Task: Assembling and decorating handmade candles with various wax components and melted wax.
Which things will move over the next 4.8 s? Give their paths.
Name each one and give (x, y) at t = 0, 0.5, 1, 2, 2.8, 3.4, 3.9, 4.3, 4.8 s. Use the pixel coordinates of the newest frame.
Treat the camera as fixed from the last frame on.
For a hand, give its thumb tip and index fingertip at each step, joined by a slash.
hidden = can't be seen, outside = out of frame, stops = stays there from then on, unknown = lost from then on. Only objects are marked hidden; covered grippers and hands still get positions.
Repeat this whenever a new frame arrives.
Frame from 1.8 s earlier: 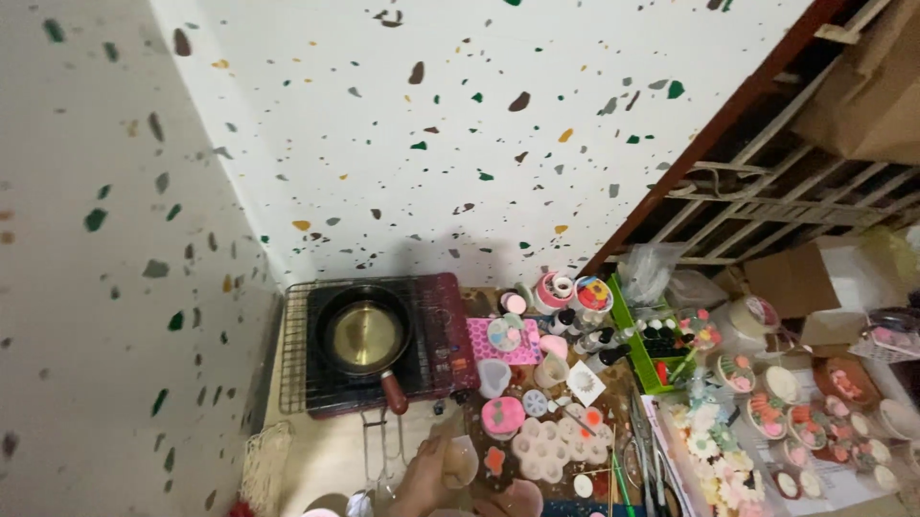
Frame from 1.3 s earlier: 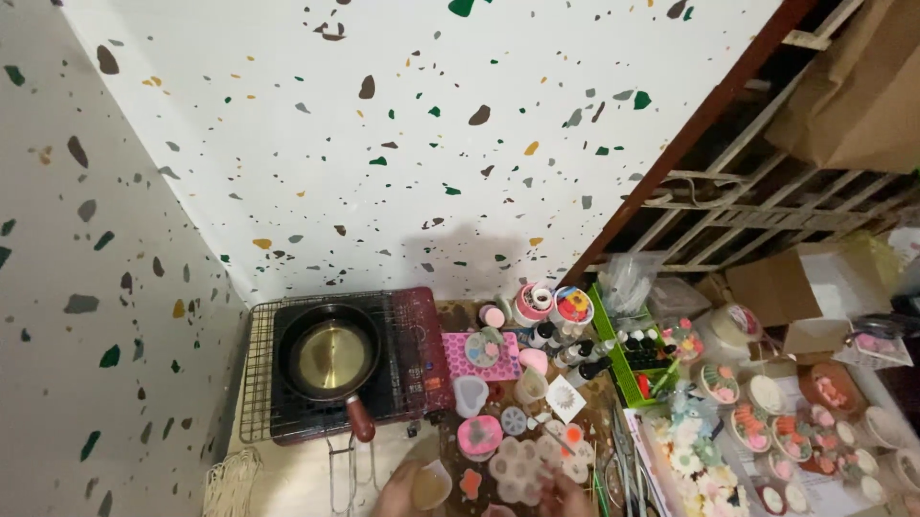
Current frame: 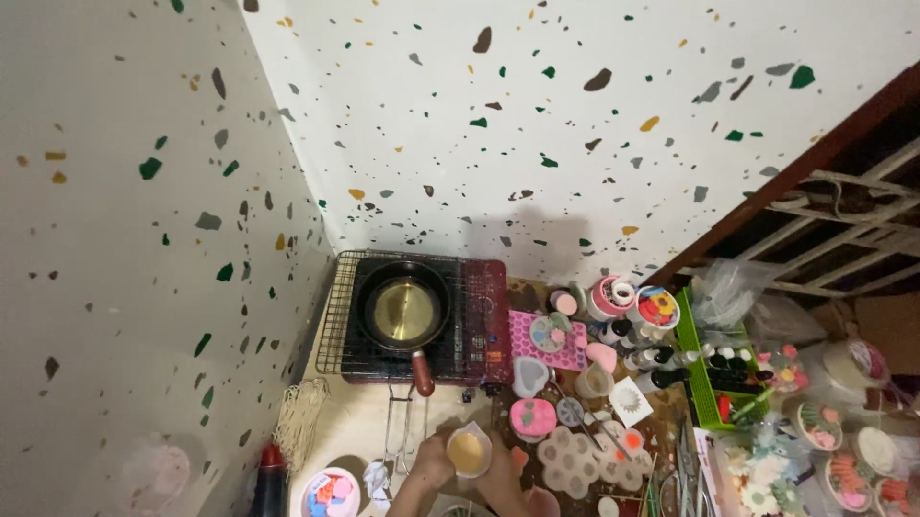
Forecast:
translucent plastic pouring cup: (469, 452) (493, 434) (488, 365) (435, 297) (408, 278) (416, 296) (486, 432) (480, 441) (477, 430)
left hand: (460, 458)/(460, 428) (477, 451)/(469, 415) (485, 400)/(472, 370) (469, 325)/(480, 318) (439, 291)/(457, 279) (428, 327)/(449, 315) (420, 460)/(427, 440) outside unknown
right hand: (460, 461)/(476, 430) (488, 459)/(502, 416) (486, 404)/(506, 347) (460, 323)/(420, 275) (442, 286)/(398, 262) (450, 330)/(410, 277) (468, 458)/(519, 410) (465, 467)/(513, 420) outside

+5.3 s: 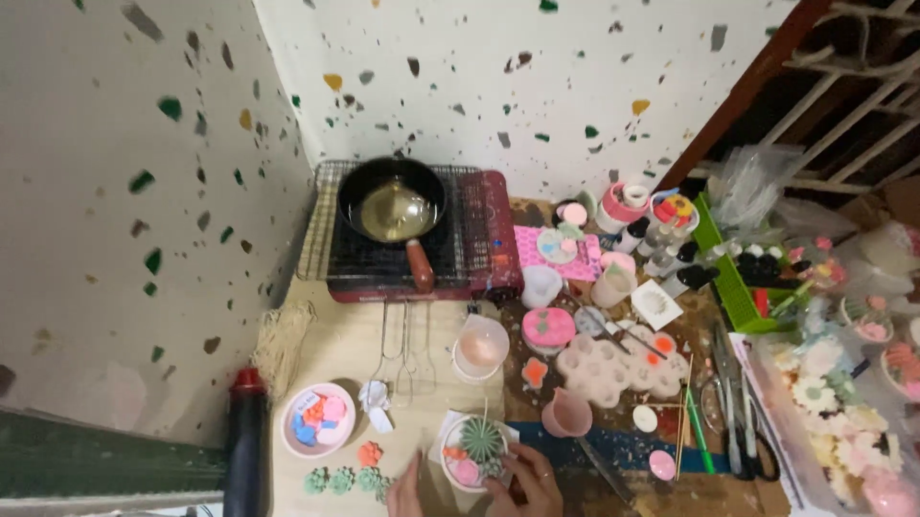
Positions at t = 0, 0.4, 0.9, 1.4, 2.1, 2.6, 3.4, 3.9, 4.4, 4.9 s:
right hand: (490, 483)/(507, 461) (486, 486)/(500, 464) outside/(582, 513) outside (359, 511)/(382, 439) (356, 508)/(362, 435) (345, 507)/(359, 431) (344, 505)/(360, 428) (338, 492)/(364, 428) (293, 433)/(294, 407)

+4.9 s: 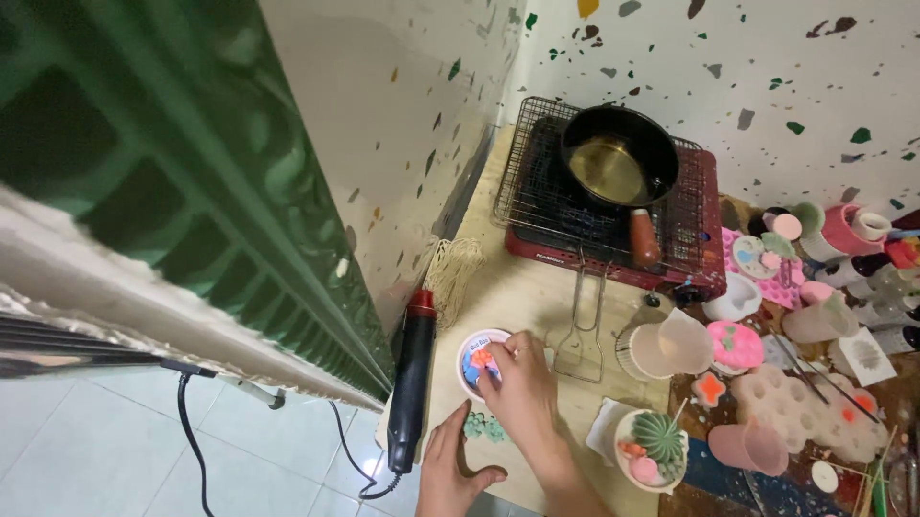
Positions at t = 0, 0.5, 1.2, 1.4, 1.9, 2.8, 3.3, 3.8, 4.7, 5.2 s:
orange wax flower: (482, 358) (482, 358) (482, 358) (482, 358) (482, 358) (482, 358) (499, 359) (459, 459) (442, 440) (446, 414)
pink wax rose: (498, 362) (493, 365) (504, 373) (505, 369) (508, 359) (539, 429) (537, 438) (530, 432) (477, 371) (480, 359)
left hand: (506, 481)/(463, 404) (504, 478)/(463, 405) (502, 478)/(462, 405) (503, 477)/(463, 404) (504, 475)/(464, 401) (511, 468)/(470, 400) (502, 374)/(488, 355) (473, 466)/(453, 449) (459, 441)/(434, 442) (461, 421)/(437, 414)
right hand: (483, 375)/(490, 351) (479, 377)/(491, 342) (503, 379)/(516, 344) (493, 384)/(503, 353) (492, 380)/(509, 352) (561, 436)/(553, 420) (547, 442)/(549, 429) (540, 440)/(541, 424) (490, 378)/(475, 358) (489, 357)/(484, 338)

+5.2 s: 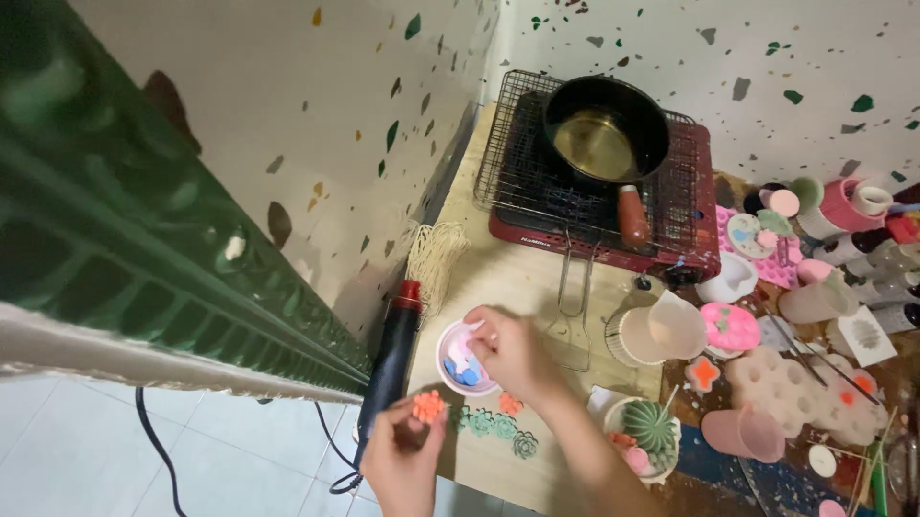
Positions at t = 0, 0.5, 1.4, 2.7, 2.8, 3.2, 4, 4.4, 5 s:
bunch of green wax succulents: (496, 427) (496, 427) (496, 427) (492, 426) (494, 428) (486, 414) (466, 366) (463, 358) (463, 358)
orange wax flower: (510, 404) (510, 404) (510, 404) (510, 404) (510, 404) (510, 404) (510, 404) (522, 417) (660, 428)
orange wax flower: (427, 406) (465, 351) (459, 346) stops
pink wax rose: (461, 349) (705, 415) (578, 415) (485, 346) stops
left hand: (442, 414)/(416, 408) (467, 371)/(453, 338) (436, 370)/(432, 354) (482, 447)/(480, 407) (483, 448)/(481, 409) (482, 433)/(469, 394) (464, 383)/(456, 336) (469, 421)/(463, 398) (539, 465)/(539, 443)
right hand: (470, 347)/(465, 328) (745, 436)/(726, 400) (587, 442)/(597, 405) (495, 437)/(514, 406) (499, 437)/(518, 412) (496, 426)/(521, 396) (518, 413)/(540, 392) (503, 426)/(528, 402) (642, 446)/(664, 410)

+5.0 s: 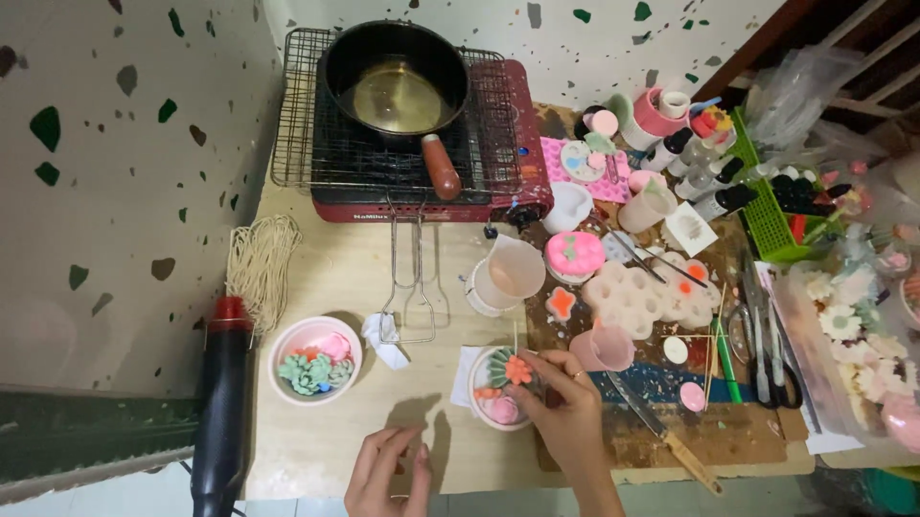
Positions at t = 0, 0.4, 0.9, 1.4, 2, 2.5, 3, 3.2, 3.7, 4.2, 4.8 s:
orange wax flower: (517, 371) (513, 374) (520, 377) (401, 419) (415, 410) (341, 366) (311, 342) stops
pink wax rose: (335, 348) (335, 348) (335, 348) (332, 347) (289, 351) (338, 437) (336, 436) (350, 439) (395, 441) (389, 438) (516, 369)
left hand: (421, 450)/(415, 428) (431, 473)/(425, 454) (413, 473)/(403, 454) (334, 354)/(315, 347) (294, 365)/(279, 348) (349, 446)/(331, 424) (349, 454)/(324, 419) (360, 457)/(338, 423) (407, 449)/(391, 427) (405, 448)/(385, 424) (532, 387)/(510, 357)
right hand: (510, 392)/(521, 351) (507, 392)/(521, 354) (508, 399)/(523, 364) (389, 439)/(403, 409) (399, 428)/(414, 397) (325, 385)/(334, 349) (339, 362)/(326, 331) (363, 398)/(357, 377) (481, 475)/(484, 464) (521, 479)/(527, 470) (543, 501)/(548, 488)

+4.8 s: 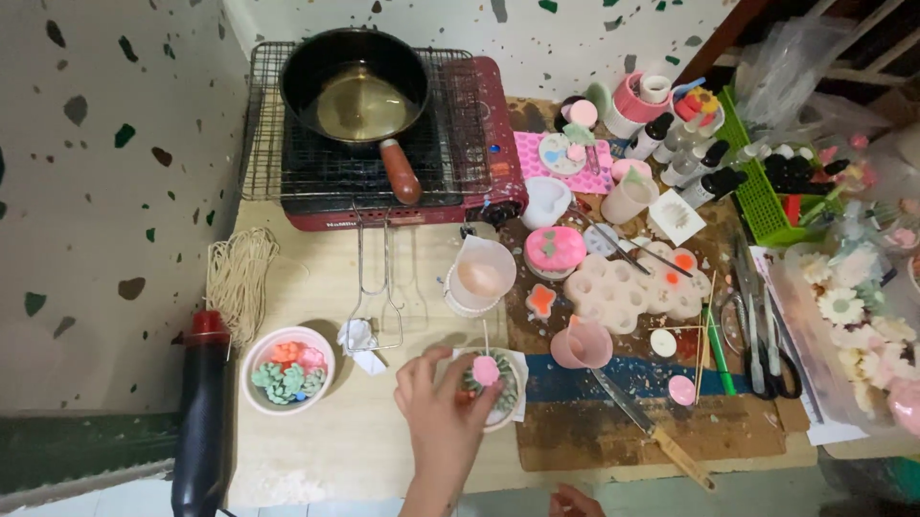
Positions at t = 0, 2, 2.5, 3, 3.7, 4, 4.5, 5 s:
pink wax rose: (484, 371) hidden hidden (538, 391) (617, 332) (665, 324) (753, 334) (754, 338)
thin wooden skewer: (704, 337) (704, 337) (704, 337) (699, 336) (691, 334) outside (816, 398) (827, 398)
right hand: (548, 494)/(553, 481) (674, 391)/(678, 384) (660, 360)/(665, 358) (662, 357)/(665, 353) (682, 361)/(689, 368) outside (822, 448)/(784, 408) (843, 427)/(782, 389)

